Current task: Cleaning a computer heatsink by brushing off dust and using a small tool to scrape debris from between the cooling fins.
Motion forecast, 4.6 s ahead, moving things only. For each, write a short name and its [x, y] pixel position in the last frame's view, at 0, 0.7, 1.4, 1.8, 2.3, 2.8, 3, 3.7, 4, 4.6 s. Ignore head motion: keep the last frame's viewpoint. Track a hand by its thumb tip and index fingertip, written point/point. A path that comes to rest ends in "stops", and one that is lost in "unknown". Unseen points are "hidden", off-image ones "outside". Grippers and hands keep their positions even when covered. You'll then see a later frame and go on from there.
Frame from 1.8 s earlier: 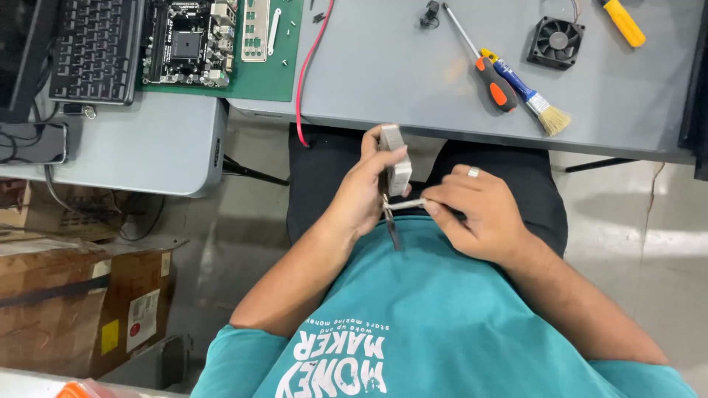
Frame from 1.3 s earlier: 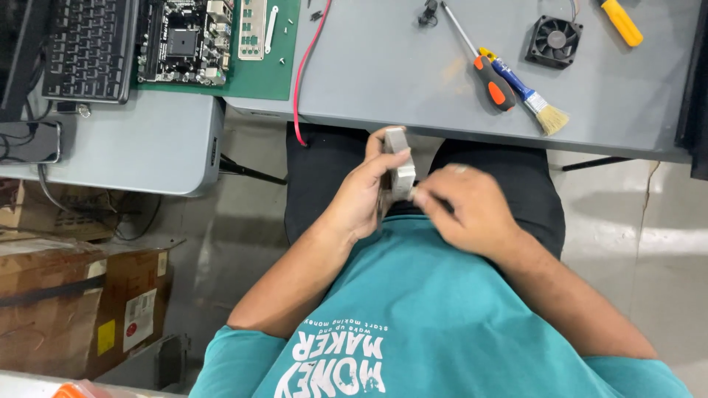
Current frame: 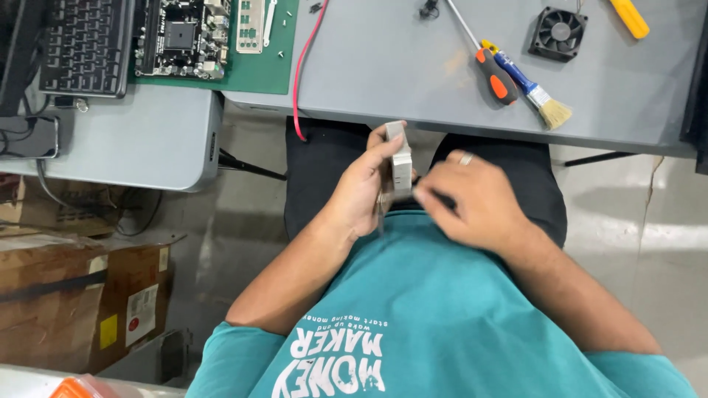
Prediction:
metal retention clip with black lever: [398, 196] [415, 191] [423, 163] [411, 172] [403, 191] [414, 169] [418, 172] [424, 166] stops
left hand: [398, 141]/[403, 126] [413, 141]/[414, 126] [401, 136]/[405, 149] [386, 128]/[385, 148] [382, 127]/[382, 148] [388, 129]/[386, 152] [391, 128]/[388, 151] [394, 132]/[393, 157] stops
right hand: [418, 194]/[422, 196] [430, 188]/[437, 191] [437, 163]/[430, 181] [426, 171]/[425, 194] [429, 198]/[428, 214] [428, 171]/[427, 200] [434, 174]/[429, 202] [441, 166]/[431, 198] [437, 165]/[425, 197] [438, 168]/[429, 203]

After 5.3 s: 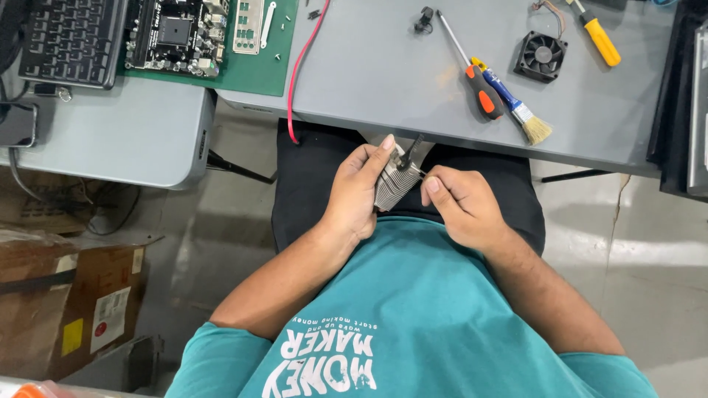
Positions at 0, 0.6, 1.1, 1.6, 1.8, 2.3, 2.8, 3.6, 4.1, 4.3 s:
left hand: [388, 138]/[385, 162] [390, 137]/[387, 161] [385, 136]/[384, 158] [388, 140]/[385, 160] [388, 137]/[386, 160] [391, 138]/[391, 163] [393, 142]/[393, 164] [401, 144]/[399, 167] [396, 143]/[392, 167] [395, 142]/[391, 166]

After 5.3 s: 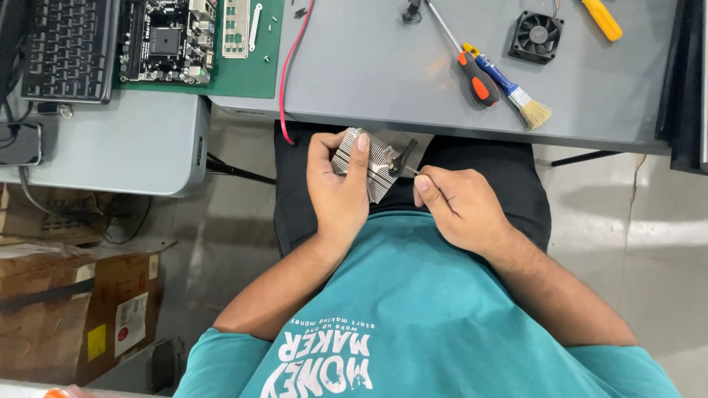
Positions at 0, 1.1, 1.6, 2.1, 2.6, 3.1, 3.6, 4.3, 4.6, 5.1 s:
finned aluminum heatsink: [370, 166] [387, 170] [389, 185] [398, 198] [398, 190] [405, 185] [413, 184] [417, 188] [417, 191] [426, 194]
metal retention clip with black lever: [408, 169] [459, 138] [400, 167] [418, 145] [403, 194] [407, 193] [416, 200] [417, 205] [416, 207] [433, 226]
left hand: [361, 136]/[350, 144] [373, 138]/[379, 152] [390, 148]/[407, 161] [419, 183]/[406, 165] [424, 206]/[412, 171] [435, 207]/[427, 164] [453, 212]/[436, 167] [454, 216]/[438, 174] [451, 222]/[439, 180] [468, 236]/[439, 175]
right hand: [423, 175]/[420, 205] [477, 150]/[444, 167] [412, 172]/[398, 181] [429, 157]/[416, 169] [419, 196]/[414, 209] [433, 198]/[419, 210] [438, 204]/[429, 217] [441, 206]/[432, 214] [442, 209]/[427, 215] [450, 221]/[463, 217]

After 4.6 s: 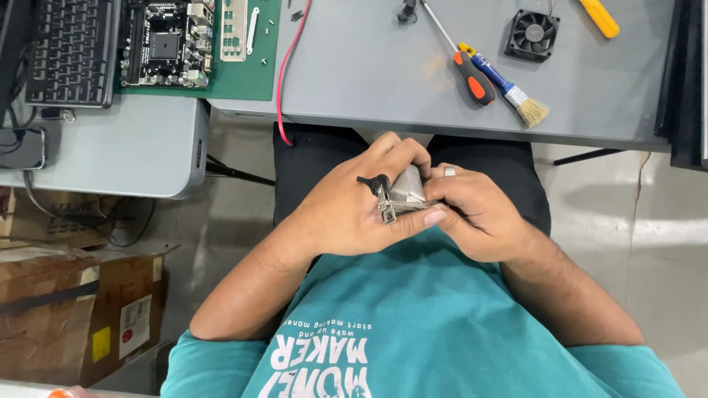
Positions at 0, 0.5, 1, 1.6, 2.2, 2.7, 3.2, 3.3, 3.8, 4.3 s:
finned aluminum heatsink: [406, 189] [413, 191] [406, 176] [400, 166] [400, 162] [402, 161] [403, 161] [403, 162] [403, 164] [403, 180]
metal retention clip with black lever: [407, 206] [424, 224] [411, 202] [409, 194] [412, 187] stops
left hand: [439, 219]/[428, 177] [454, 232]/[427, 173] [420, 202]/[416, 162] [409, 188]/[405, 149] [412, 180]/[403, 146] [413, 175]/[407, 143] [411, 176]/[406, 144] [412, 177]/[405, 143] [412, 179]/[405, 150] [431, 203]/[422, 157]
right hand: [433, 207]/[418, 213] [438, 219]/[454, 215] [430, 212]/[449, 211] [423, 204]/[441, 205] [421, 198]/[436, 205] [424, 199]/[442, 211] [424, 200]/[443, 209] [424, 201]/[443, 210] [423, 200]/[443, 211] [433, 198]/[442, 212]

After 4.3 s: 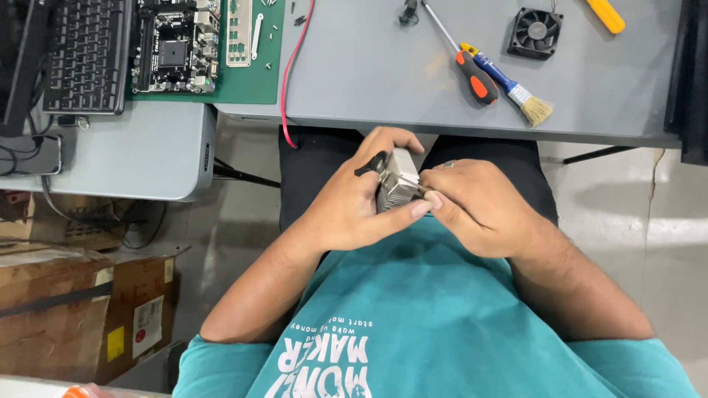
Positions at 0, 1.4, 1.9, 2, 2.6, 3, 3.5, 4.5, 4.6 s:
finned aluminum heatsink: [399, 179] [392, 189] [395, 190] [394, 191] [395, 202] [396, 196] stops
metal retention clip with black lever: [414, 186] [404, 200] [404, 206] [404, 208] [404, 222] [407, 207] [409, 209] [412, 190] [412, 190]
left hand: [427, 201]/[419, 157] [423, 214]/[413, 174] [420, 216]/[418, 181] [421, 216]/[416, 183] [413, 228]/[411, 198] [411, 216]/[408, 185] [416, 215]/[405, 183] [429, 207]/[410, 180] [427, 205]/[410, 180]
right hand: [428, 196]/[439, 211] [425, 211]/[440, 217] [421, 211]/[436, 212] [420, 212]/[432, 212] [424, 221]/[430, 223] [423, 212]/[440, 218] [425, 215]/[444, 219] [428, 201]/[443, 211] [427, 202]/[442, 212]

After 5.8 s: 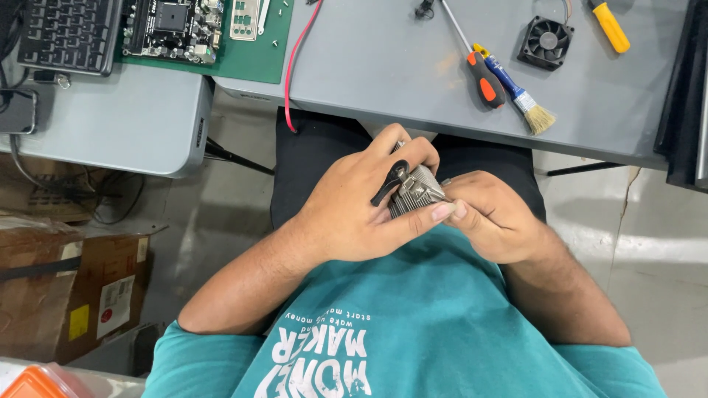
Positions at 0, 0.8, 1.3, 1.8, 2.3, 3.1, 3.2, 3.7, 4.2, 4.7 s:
finned aluminum heatsink: [417, 189] [417, 189] [418, 191] [409, 185] [410, 189] [384, 173] [386, 164] [386, 61] [401, 52] [402, 48]
metal retention clip with black lever: [430, 193] [431, 195] [432, 205] [479, 166] [424, 183] [469, 97] [462, 72] stops
orange and gray screwdriver: [473, 60] [473, 60] [473, 60] [473, 60] [473, 60] [473, 60] [473, 60] [485, 48] [492, 43] [442, 68]
left hand: [447, 210]/[433, 172] [449, 213]/[433, 173] [455, 229]/[435, 173] [434, 206]/[423, 180] [431, 211]/[425, 180] [389, 173]/[391, 151] [387, 164]/[392, 141] [394, 73]/[382, 56] [399, 62]/[397, 28] [404, 57]/[401, 39]
right hand: [451, 207]/[461, 225] [455, 207]/[467, 231] [460, 216]/[476, 229] [491, 184]/[488, 210] [445, 195]/[468, 218] [481, 108]/[481, 108] [466, 106]/[471, 103] [490, 69]/[492, 63] [492, 71]/[505, 62] [448, 95]/[448, 65]

